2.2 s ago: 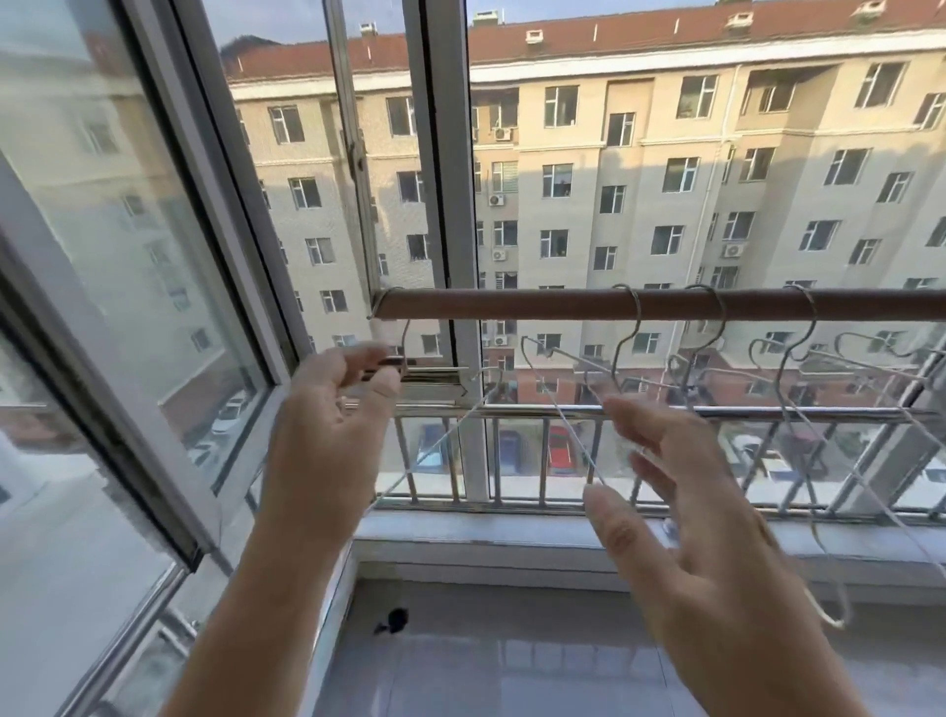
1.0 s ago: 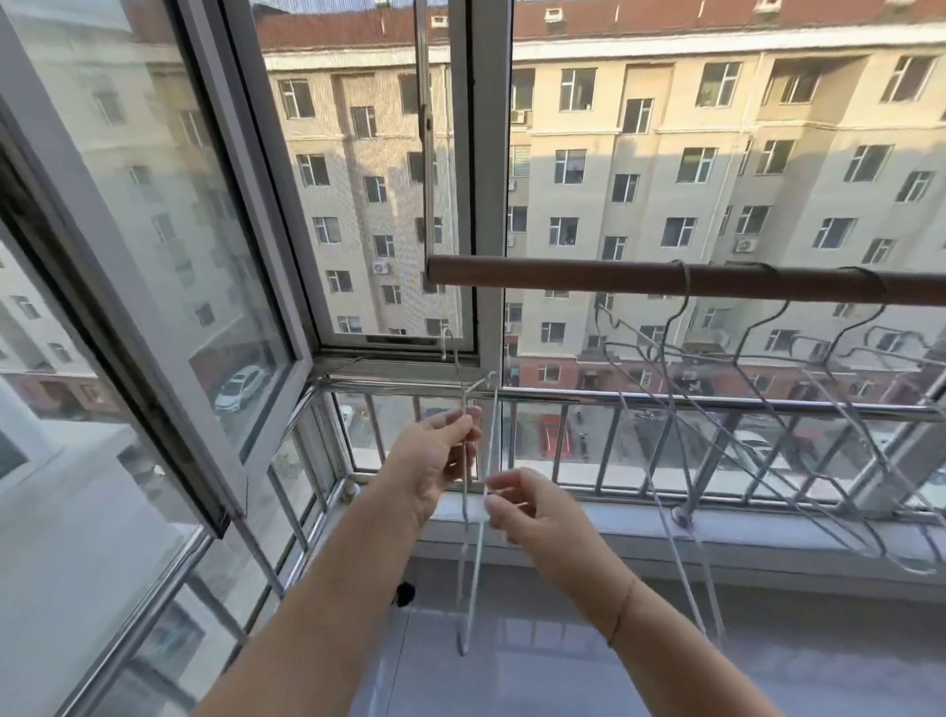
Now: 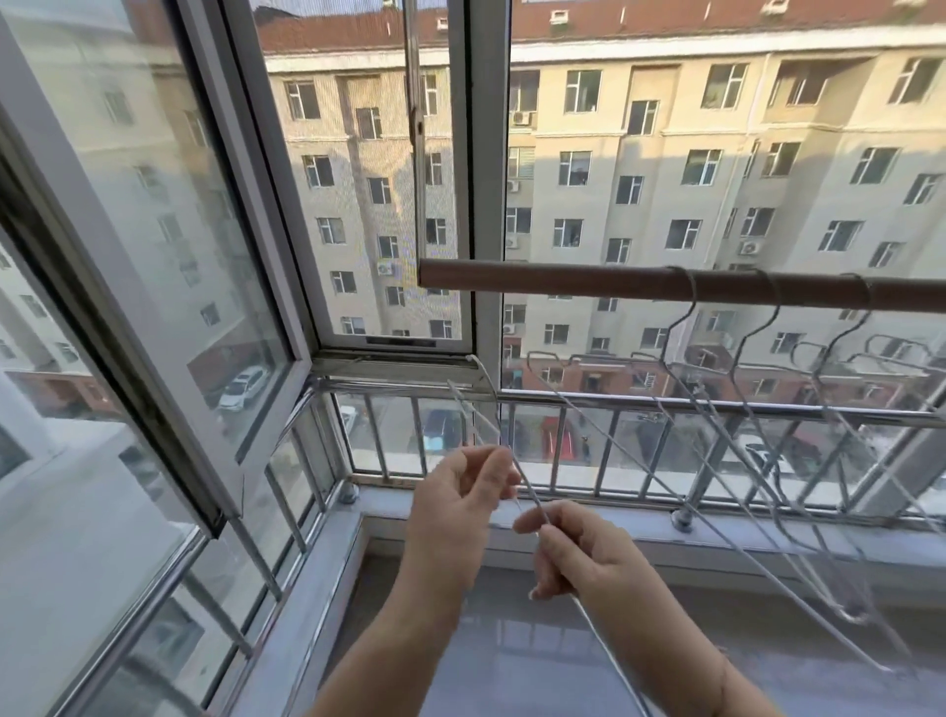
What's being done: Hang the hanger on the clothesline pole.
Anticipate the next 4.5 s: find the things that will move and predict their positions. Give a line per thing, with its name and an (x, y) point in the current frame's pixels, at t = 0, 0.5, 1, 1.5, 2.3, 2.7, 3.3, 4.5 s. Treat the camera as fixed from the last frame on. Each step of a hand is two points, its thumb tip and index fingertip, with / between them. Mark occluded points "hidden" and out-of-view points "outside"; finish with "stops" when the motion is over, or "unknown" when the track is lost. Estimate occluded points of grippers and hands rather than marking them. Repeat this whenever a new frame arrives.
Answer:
light blue wire hanger: (532, 495) (506, 447) (472, 445) (454, 455) (407, 461) (409, 458) (479, 437) (475, 476)
white wire hanger: (695, 473) (695, 473) (695, 473) (694, 447) (586, 459) (574, 448) outside outside
pale gray wire hanger: (746, 451) (746, 451) (746, 451) (746, 451) (746, 451) (746, 451) (740, 433) (676, 441)
pale wire hanger: (843, 444) (843, 444) (843, 444) (843, 444) (843, 444) (843, 444) (843, 444) (705, 448)
left hand: (505, 451)/(511, 455) (498, 371)/(488, 351) (462, 396)/(459, 383) (488, 394)/(494, 389) (423, 379)/(437, 378) (420, 381)/(434, 379) (493, 340)/(466, 318) (740, 410)/(721, 392)
right hand: (538, 526)/(514, 531) (481, 407)/(465, 416) (506, 426)/(501, 386) (697, 433)/(689, 407) (594, 415)/(572, 400) (593, 420)/(571, 409) (768, 418)/(756, 391) (831, 413)/(817, 413)

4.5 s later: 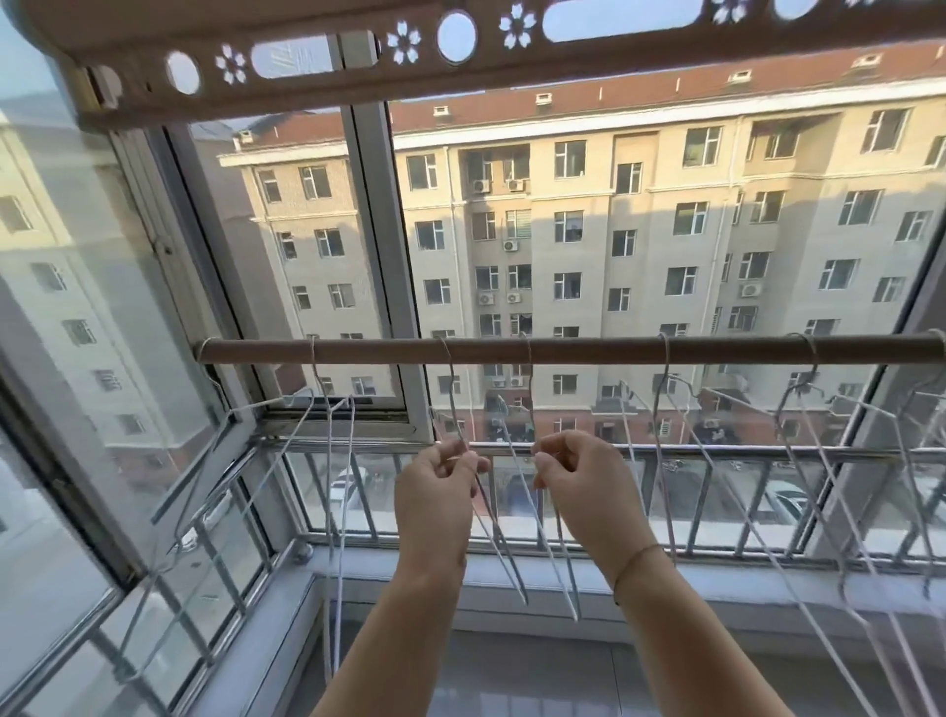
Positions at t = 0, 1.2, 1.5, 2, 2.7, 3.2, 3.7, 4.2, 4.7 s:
pale gray wire hanger: (473, 480) (575, 495) (575, 495) (575, 495) (575, 495) (575, 495) hidden hidden hidden
pale wire hanger: (540, 488) (553, 476) (585, 480) (585, 480) (585, 480) (585, 480) hidden hidden hidden
pink wire hanger: (709, 495) (709, 495) (898, 546) (883, 533) (883, 513) outside outside outside hidden
pale pink wire hanger: (828, 495) (927, 497) outside outside outside outside outside stops
left hand: (470, 450)/(467, 435) (676, 459)/(637, 416) outside outside/(897, 459) (923, 473)/(931, 472) outside outside outside outside
right hand: (538, 448)/(529, 449) (825, 459)/(818, 436) outside outside outside outside outside outside outside

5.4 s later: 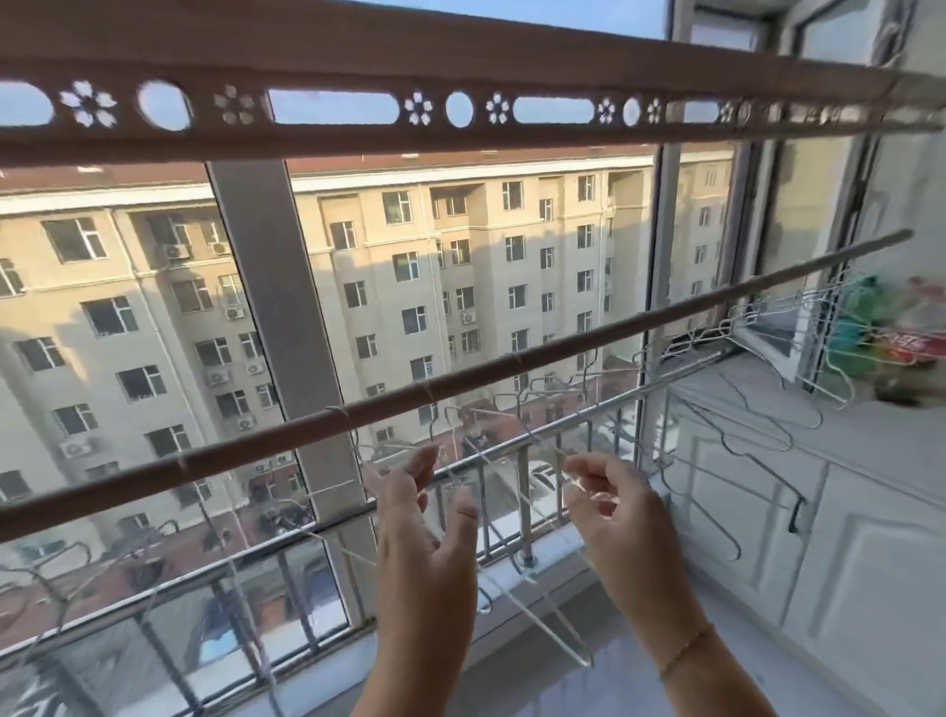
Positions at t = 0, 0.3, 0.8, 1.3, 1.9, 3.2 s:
white wire hanger: (414, 525) (372, 534) (372, 534) hidden hidden hidden
cream wire hanger: (480, 517) (480, 517) (480, 517) (798, 347) (801, 335) (801, 335)
beige wire hanger: (576, 458) (705, 404) (810, 343) (849, 321) (817, 339) (806, 329)
white wire hanger: hidden hidden (839, 326) (856, 313) (839, 328) (848, 315)
left hand: (473, 494)/(447, 447) (637, 424)/(600, 394) (792, 367)/(728, 348) (830, 323)/(798, 304) (819, 322)/(778, 314) (803, 321)/(764, 309)
right hand: (567, 482)/(562, 461) (684, 432)/(678, 413) (791, 383)/(784, 370) (837, 324)/(835, 320) (823, 324)/(823, 325) (836, 310)/(829, 313)

